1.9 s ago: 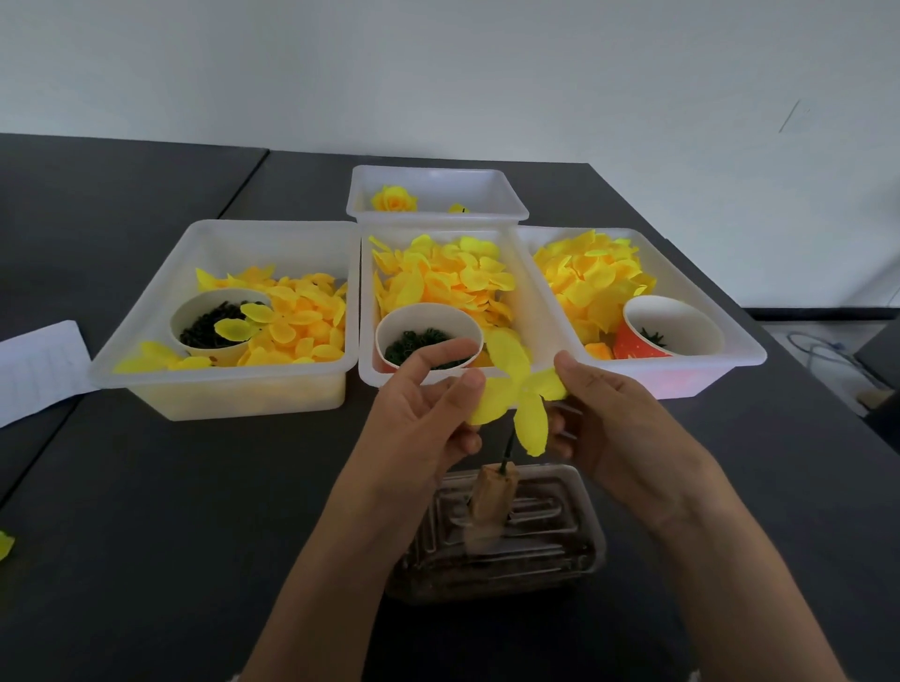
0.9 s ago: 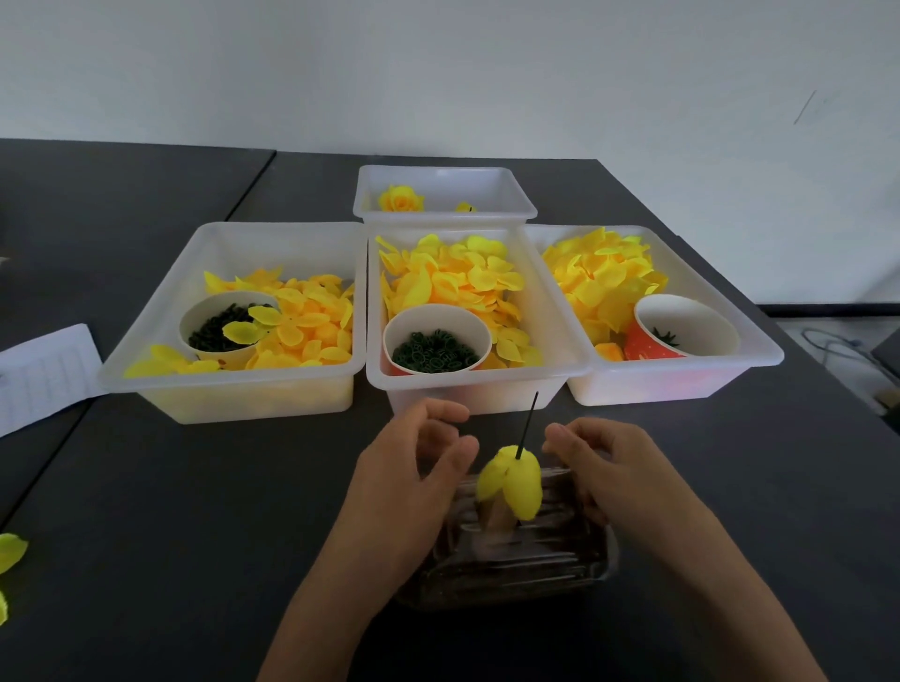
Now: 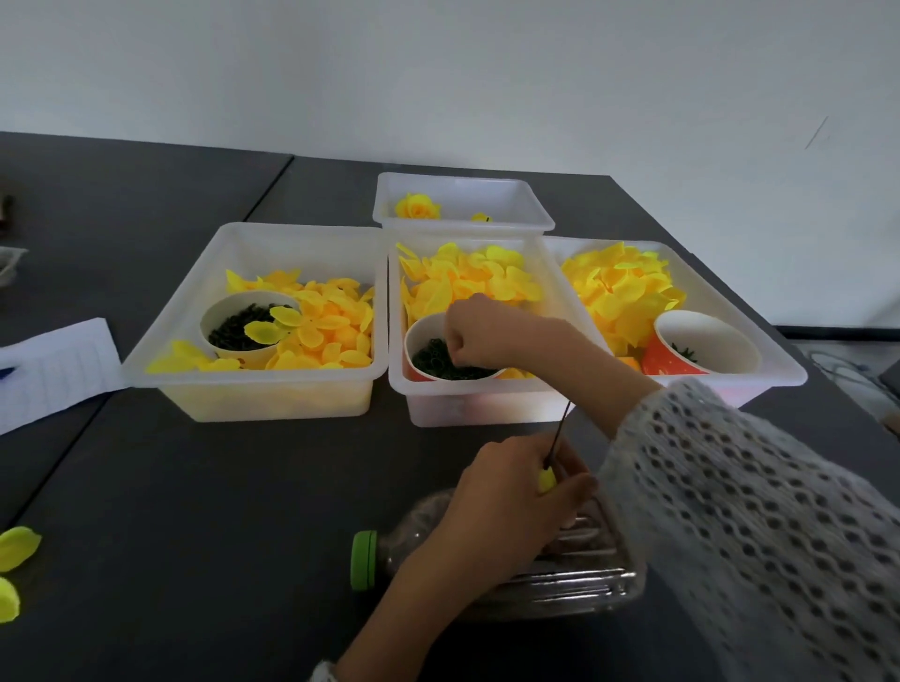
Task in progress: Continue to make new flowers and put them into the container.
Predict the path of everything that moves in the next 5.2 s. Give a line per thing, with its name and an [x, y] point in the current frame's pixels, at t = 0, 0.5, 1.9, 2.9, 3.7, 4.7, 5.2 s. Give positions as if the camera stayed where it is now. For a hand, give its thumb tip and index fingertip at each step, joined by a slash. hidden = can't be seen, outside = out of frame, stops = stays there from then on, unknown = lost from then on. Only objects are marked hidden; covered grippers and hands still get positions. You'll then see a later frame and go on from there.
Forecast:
small yellow petal piece: [546, 480] [549, 477] [536, 469] [499, 468] [523, 470] [533, 471] [533, 471]
green plastic flower cap: hidden hidden [580, 377] hidden [569, 407] [560, 409] [551, 417]
left hand: [596, 475]/[585, 481] [595, 481]/[584, 481] [599, 477]/[598, 500] [551, 466]/[551, 439] [574, 474]/[567, 478] [587, 484]/[567, 490] [579, 486]/[573, 479]
right hand: [462, 349]/[465, 352] [449, 365]/[412, 352] [576, 374]/[585, 419] [557, 392]/[551, 421] [556, 415]/[549, 432] [548, 414]/[556, 433] [543, 425]/[541, 438]

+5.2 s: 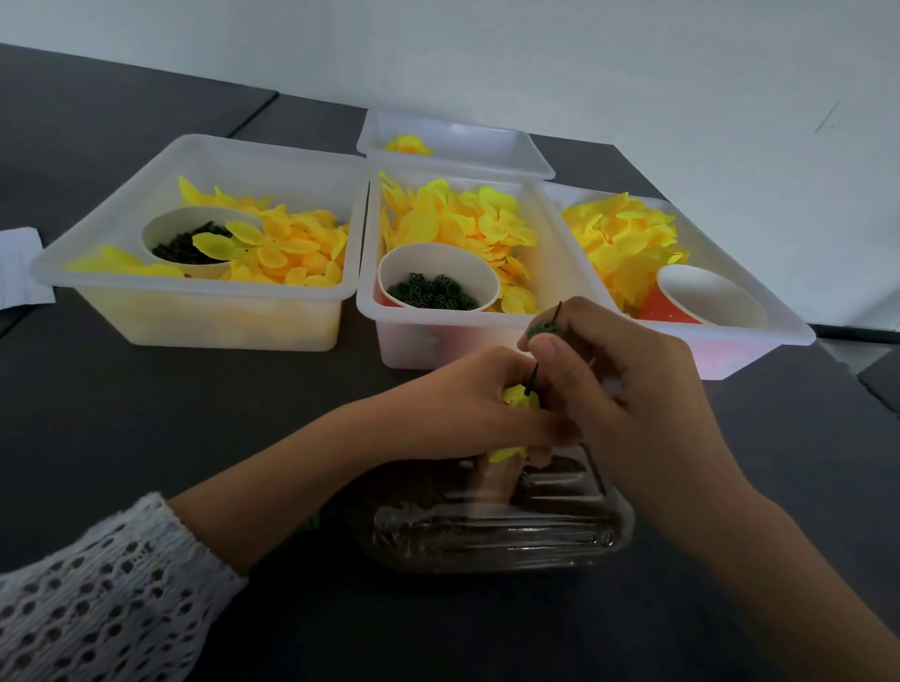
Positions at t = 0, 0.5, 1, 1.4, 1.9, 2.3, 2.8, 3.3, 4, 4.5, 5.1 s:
green plastic flower cap: [543, 330] [554, 322] [557, 305] [544, 335] [528, 383] [529, 393] [530, 385] [528, 393] [526, 404] stops
left hand: [569, 424]/[562, 419] [576, 423]/[562, 422] [574, 425]/[554, 431] [568, 425]/[558, 421] [565, 448]/[564, 425] [567, 466]/[564, 429] [570, 463]/[558, 425] [551, 465]/[562, 425] [569, 469]/[569, 424] [579, 467]/[580, 424] [542, 266]/[555, 289]
right hand: [534, 337]/[530, 358] [549, 322]/[529, 334] [548, 308]/[527, 320] [536, 339]/[516, 334] [514, 353]/[542, 380] [519, 364]/[534, 388] [516, 358]/[542, 384] [509, 382]/[533, 405] [576, 205]/[544, 231] [523, 223]/[507, 216] [594, 102]/[548, 127]

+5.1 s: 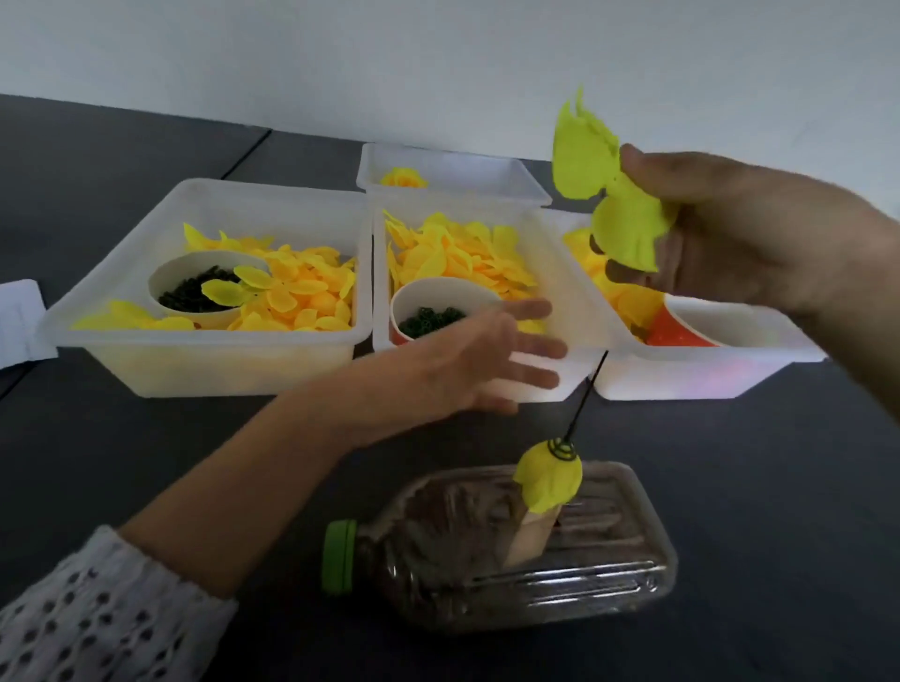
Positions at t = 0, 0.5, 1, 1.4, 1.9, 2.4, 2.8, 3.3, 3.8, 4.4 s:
rounded yellow petal piece: [607, 186] [646, 357] [639, 371] [643, 361] [601, 419] [578, 444] [570, 452] stops
rounded yellow petal piece: hidden hidden hidden hidden hidden hidden hidden hidden [584, 234] [580, 350]
left hand: [584, 319]/[578, 326] [583, 361]/[535, 390] [546, 382]/[526, 417] [535, 348]/[516, 391] [525, 422]/[508, 459] [526, 458]/[495, 482] [495, 424]/[482, 470] [478, 354]/[479, 409] [484, 270]/[508, 352] [580, 334]/[559, 392]
right hand: [615, 150]/[575, 178] [634, 314]/[601, 363] [637, 352]/[643, 412] [650, 332]/[649, 390] [617, 403]/[597, 457] [587, 430]/[618, 476] [583, 300]/[597, 348] [532, 305]/[531, 298] [596, 242]/[657, 249] [638, 316]/[664, 301]

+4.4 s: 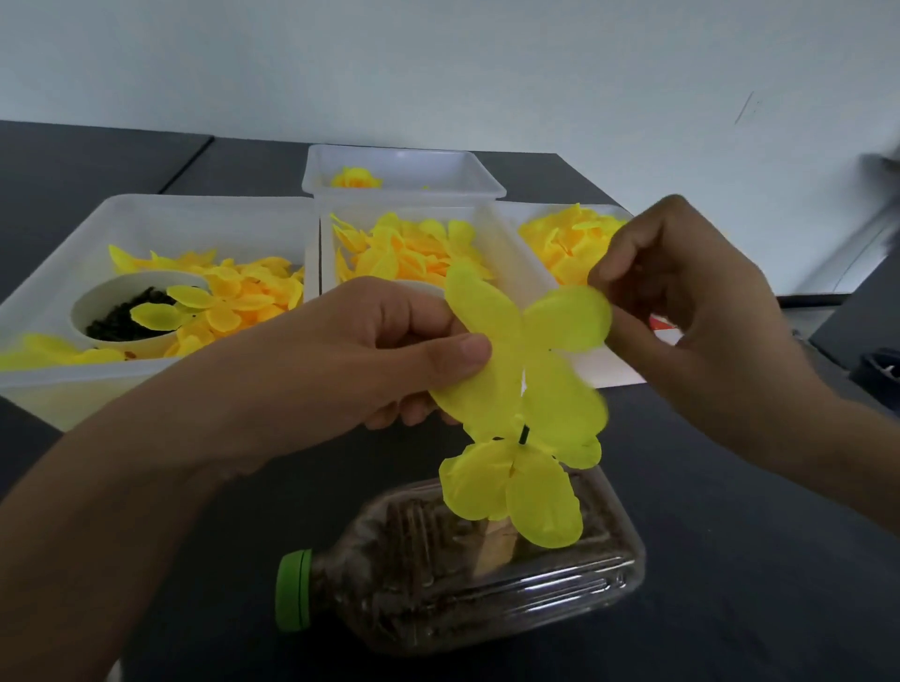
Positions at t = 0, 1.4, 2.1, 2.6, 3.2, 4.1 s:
rounded yellow petal piece: [525, 352] [553, 367] [555, 365] [537, 410] [521, 463] [518, 460]
left hand: [516, 338]/[499, 402] [540, 390]/[495, 446] [516, 386]/[483, 449] [517, 423]/[492, 485] [509, 501]/[471, 532] [482, 340]/[430, 384]
right hand: [585, 309]/[607, 292] [601, 312]/[597, 302] [593, 308]/[596, 303] [563, 355]/[564, 347] [522, 409]/[544, 404] [601, 238]/[598, 215]

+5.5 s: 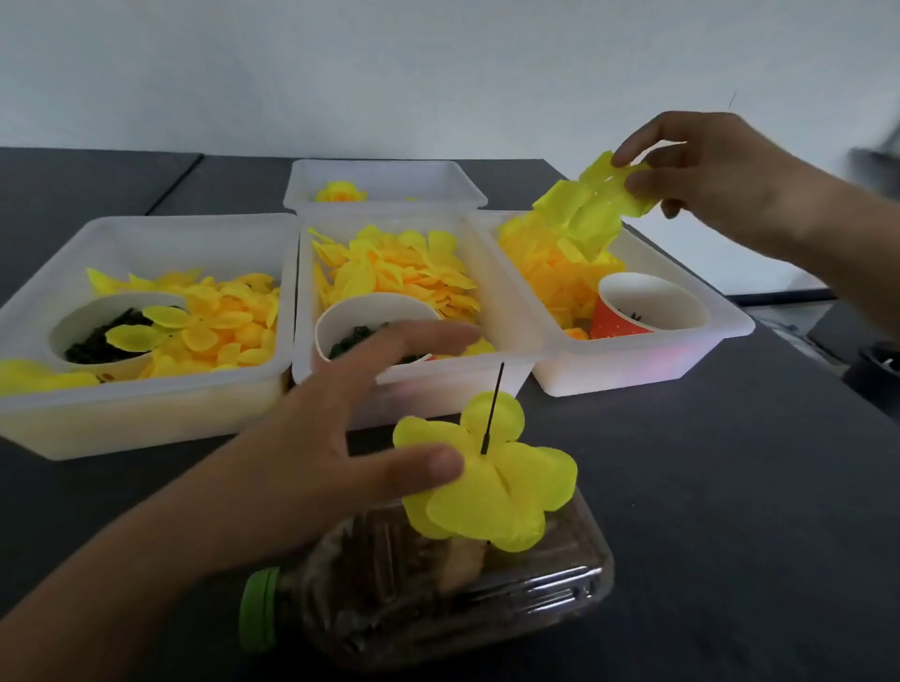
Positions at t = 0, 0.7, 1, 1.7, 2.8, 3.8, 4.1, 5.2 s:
pointed yellow petal piece: [595, 201] [520, 366] [491, 379] [508, 400] [486, 477] [494, 492] stops
pointed yellow petal piece: hidden hidden hidden hidden hidden hidden [545, 218] [514, 355]
left hand: [472, 461]/[481, 329] [408, 301]/[432, 404] [402, 339]/[396, 410] [428, 356]/[400, 436] [431, 455]/[400, 519] [370, 308]/[384, 384] [371, 312]/[387, 380] [405, 268]/[472, 356]
right hand: [627, 186]/[611, 172] [562, 333]/[537, 299] [551, 339]/[518, 336] [538, 347]/[554, 345] [502, 445]/[530, 446] [538, 262]/[520, 250] [554, 202]/[559, 219] [581, 321]/[520, 273]

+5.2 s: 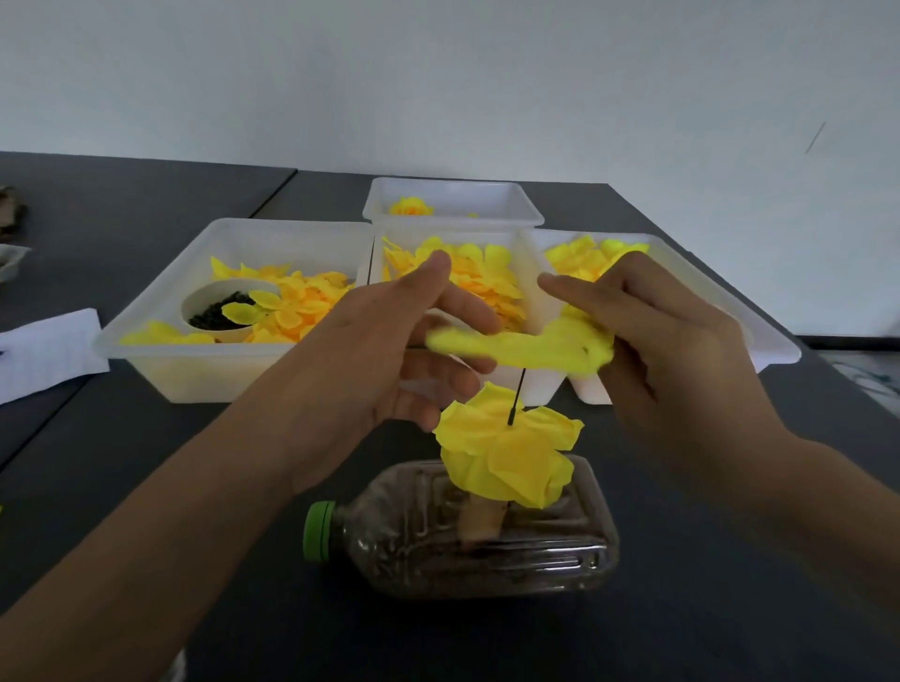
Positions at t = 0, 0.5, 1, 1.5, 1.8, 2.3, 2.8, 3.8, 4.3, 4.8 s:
pointed yellow petal piece: [541, 346] [531, 369] [537, 361] [523, 372] [533, 363] [530, 366] [510, 430] stops
pointed yellow petal piece: hidden hidden hidden hidden hidden hidden hidden [620, 257] [649, 221] [572, 212]
left hand: [457, 261]/[502, 333] [493, 334]/[496, 320] [470, 281]/[458, 385] [469, 308]/[438, 379] [484, 302]/[457, 381] [481, 299]/[451, 372] [483, 386]/[439, 431] [435, 309]/[443, 361] [429, 305]/[439, 345] [467, 228]/[493, 318]
right hand: [600, 322]/[552, 279] [574, 309]/[601, 392] [572, 333]/[613, 403] [559, 354]/[533, 413] [580, 360]/[592, 419] [582, 372]/[611, 424] [534, 430]/[568, 471] [627, 281]/[625, 241] [663, 201]/[661, 198] [598, 203]/[613, 197]

